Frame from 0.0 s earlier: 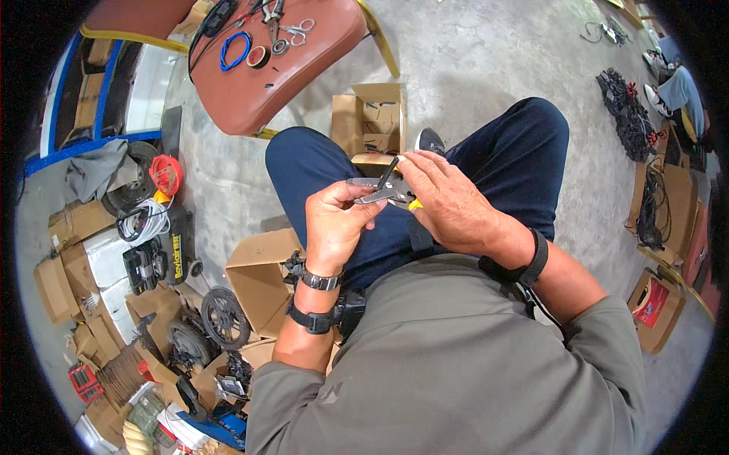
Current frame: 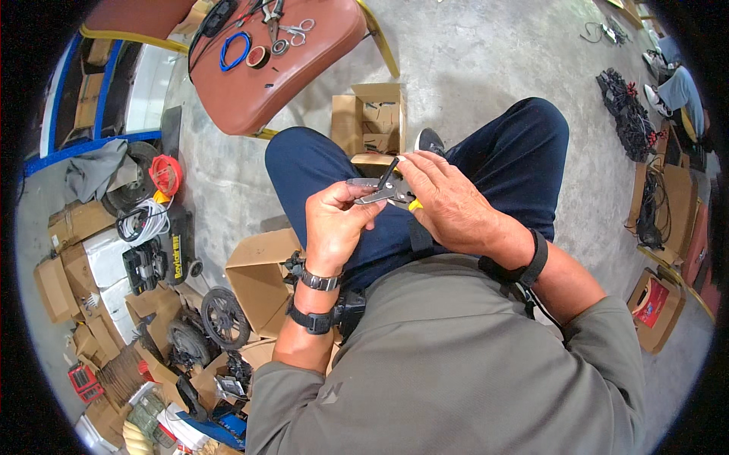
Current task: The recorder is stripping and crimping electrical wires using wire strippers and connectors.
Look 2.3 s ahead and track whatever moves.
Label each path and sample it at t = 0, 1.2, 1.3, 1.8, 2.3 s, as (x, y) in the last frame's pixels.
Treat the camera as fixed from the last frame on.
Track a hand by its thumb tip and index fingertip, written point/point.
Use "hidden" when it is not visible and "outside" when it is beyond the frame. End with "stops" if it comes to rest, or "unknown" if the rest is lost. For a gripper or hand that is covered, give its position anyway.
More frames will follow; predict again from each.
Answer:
yellow-handled wire strippers: (401, 195) (402, 185) (412, 186) (333, 59) (285, 18)
short black wire piece: (385, 177) (364, 166) (348, 159) (336, 160) (315, 150)
left hand: (381, 202)/(375, 188) (364, 186)/(357, 178) (348, 179)/(342, 174) (329, 175)/(335, 170) (314, 171)/(314, 162)
right hand: (419, 207)/(403, 159) (420, 208)/(410, 162) (423, 210)/(412, 168) (347, 77)/(344, 58) (329, 85)/(321, 76)

